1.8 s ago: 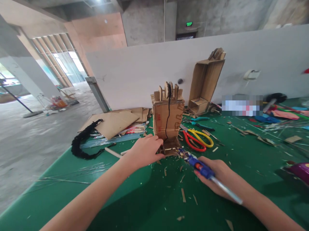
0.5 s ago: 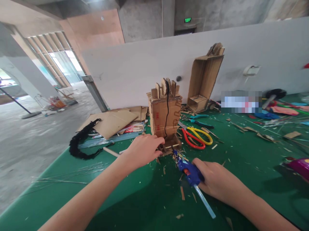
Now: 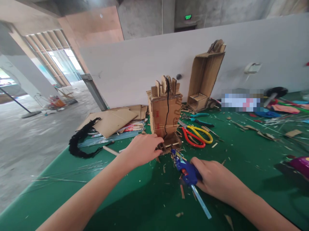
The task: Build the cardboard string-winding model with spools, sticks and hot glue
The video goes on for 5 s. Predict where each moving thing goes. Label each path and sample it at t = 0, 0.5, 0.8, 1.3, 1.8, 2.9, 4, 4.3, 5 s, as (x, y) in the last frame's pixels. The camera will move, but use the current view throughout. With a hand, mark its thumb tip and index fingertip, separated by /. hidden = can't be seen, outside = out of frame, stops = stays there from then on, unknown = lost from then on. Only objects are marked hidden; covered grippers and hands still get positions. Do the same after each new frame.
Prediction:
left hand: (161, 150)/(162, 144) (161, 150)/(162, 144) (161, 149)/(162, 144) (156, 150)/(161, 145) (156, 153)/(160, 144) (157, 150)/(156, 146) (156, 154)/(156, 145) (155, 153)/(156, 146) (154, 152)/(156, 147)

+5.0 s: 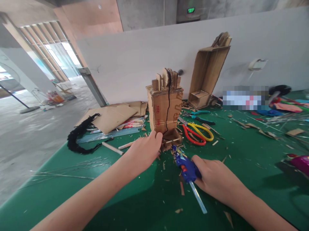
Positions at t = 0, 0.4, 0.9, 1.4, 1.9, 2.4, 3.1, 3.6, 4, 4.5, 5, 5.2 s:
right hand: (193, 171)/(195, 170) (193, 170)/(195, 170) (193, 169)/(195, 169) (193, 171)/(195, 171) (195, 171)/(195, 171) (196, 172)/(194, 167) stops

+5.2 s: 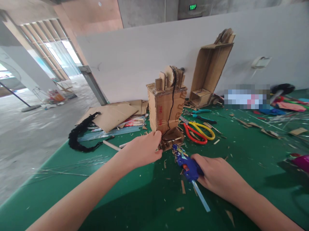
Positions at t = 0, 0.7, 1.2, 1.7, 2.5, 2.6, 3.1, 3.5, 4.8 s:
blue hot glue gun: (190, 167) (190, 167) (191, 166) (190, 166) (190, 162) (194, 165) (234, 155) (239, 145) (246, 148)
left hand: (159, 149)/(157, 145) (160, 146)/(158, 146) (161, 151)/(159, 145) (161, 151)/(159, 145) (167, 147)/(166, 137) (167, 146)/(165, 138) (165, 144)/(161, 140) (166, 141)/(162, 138) (165, 126)/(170, 125)
right hand: (195, 169)/(193, 165) (196, 169)/(195, 167) (196, 169)/(196, 167) (196, 168)/(197, 167) (196, 168)/(192, 161) (199, 167)/(191, 158) (238, 161)/(237, 152) (239, 148)/(246, 154) (184, 140)/(184, 148)

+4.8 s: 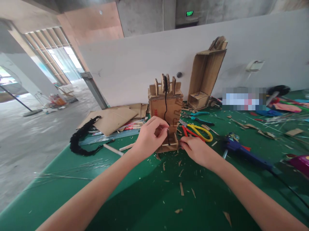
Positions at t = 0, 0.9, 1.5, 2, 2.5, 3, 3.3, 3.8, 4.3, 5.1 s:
right hand: (182, 143)/(183, 150) (181, 143)/(183, 150) (181, 145)/(181, 150) (180, 146)/(180, 151) (179, 146)/(178, 151) (180, 147)/(178, 150) (180, 145)/(179, 150) (179, 146)/(178, 151) (179, 148)/(177, 152) (179, 144)/(180, 151)

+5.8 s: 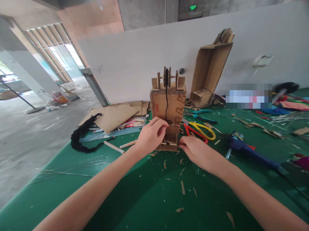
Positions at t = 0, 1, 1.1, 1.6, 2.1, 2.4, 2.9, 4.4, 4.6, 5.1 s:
left hand: (163, 128)/(168, 128) (163, 129)/(168, 129) (164, 130)/(168, 130) (165, 131)/(170, 131) (167, 132)/(171, 133) (167, 132)/(171, 133) (166, 132)/(171, 133) (164, 135)/(168, 135) stops

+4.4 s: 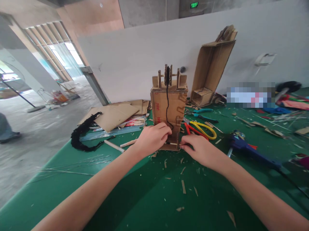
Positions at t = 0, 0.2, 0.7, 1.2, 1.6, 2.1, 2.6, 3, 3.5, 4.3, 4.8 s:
left hand: (165, 134)/(169, 134) (165, 133)/(169, 134) (164, 133)/(169, 134) (164, 135)/(169, 136) (165, 135)/(169, 136) (166, 136)/(170, 138) (165, 136)/(169, 139) (165, 139)/(169, 140) (163, 143)/(167, 145) (164, 138)/(169, 141) (165, 138)/(170, 140)

